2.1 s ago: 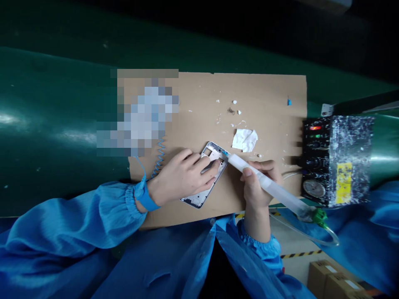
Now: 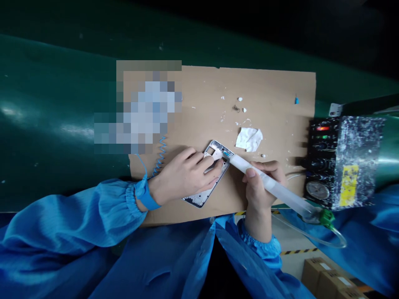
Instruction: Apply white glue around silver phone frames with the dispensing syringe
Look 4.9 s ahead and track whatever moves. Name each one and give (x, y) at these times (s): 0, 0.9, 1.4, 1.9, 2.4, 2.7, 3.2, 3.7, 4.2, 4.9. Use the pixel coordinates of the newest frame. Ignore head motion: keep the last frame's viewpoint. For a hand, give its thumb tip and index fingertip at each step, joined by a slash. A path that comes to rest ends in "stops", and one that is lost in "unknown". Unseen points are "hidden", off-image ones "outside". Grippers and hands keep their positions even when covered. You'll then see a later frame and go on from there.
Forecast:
white glue dispensing syringe: (274, 187) (273, 185) (273, 185) (273, 185) (275, 186) (275, 186) (269, 183) (271, 184) (284, 190) (294, 195)
silver phone frame: (208, 174) (207, 174) (207, 174) (207, 173) (207, 173) (207, 174) (205, 175) (206, 176) (213, 178) (226, 3)
left hand: (215, 174)/(221, 161) (216, 174)/(221, 162) (214, 174)/(222, 162) (215, 174)/(221, 161) (215, 174)/(221, 161) (216, 176)/(222, 160) (216, 174)/(222, 160) (217, 175)/(222, 160) (219, 186)/(213, 147) (207, 51)/outside
right hand: (246, 169)/(250, 169) (244, 168)/(249, 168) (245, 168)/(250, 168) (245, 166)/(250, 167) (248, 167)/(253, 167) (250, 167)/(252, 167) (247, 165)/(250, 166) (248, 165)/(251, 166) (272, 167)/(263, 163) (296, 179)/(276, 169)

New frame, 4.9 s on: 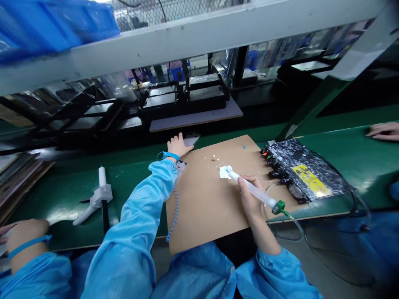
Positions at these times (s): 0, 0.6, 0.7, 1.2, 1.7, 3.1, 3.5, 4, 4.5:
white glue dispensing syringe: (254, 189) (254, 192) (254, 192) (246, 190) (248, 193) (239, 192) stops
silver phone frame: (187, 141) (200, 143) stops
silver phone frame: (180, 168) (180, 168) (180, 168) (176, 176) (201, 190) (214, 202) stops
left hand: (191, 147)/(181, 134) (148, 242)/(140, 213) (145, 225)/(135, 203) (176, 185)/(163, 171) (187, 195)/(189, 176) (212, 195)/(206, 183) stops
right hand: (239, 177)/(241, 180) (237, 179)/(239, 181) (237, 179)/(239, 181) (231, 179)/(234, 181) (232, 181)/(235, 184) (222, 189)/(228, 187) stops

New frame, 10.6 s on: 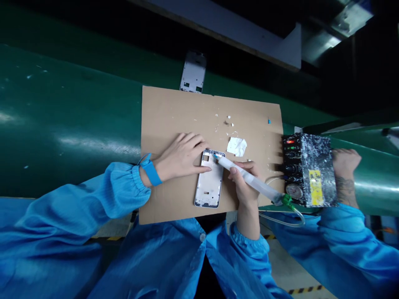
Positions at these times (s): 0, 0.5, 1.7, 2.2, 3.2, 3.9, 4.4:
white glue dispensing syringe: (250, 179) (257, 179) (268, 187) (252, 176) (245, 182) stops
silver phone frame: (209, 179) (210, 175) (192, 44) stops
silver phone frame: (194, 73) (194, 73) (234, 72) (200, 167) (203, 179) stops
left hand: (210, 169)/(207, 151) (199, 155)/(198, 133) (215, 88)/(242, 51) (189, 161)/(212, 165) (209, 174)/(207, 151) stops
right hand: (230, 167)/(233, 167) (242, 164)/(240, 164) (263, 170)/(251, 167) (246, 162)/(243, 161) (225, 170)/(228, 166) stops

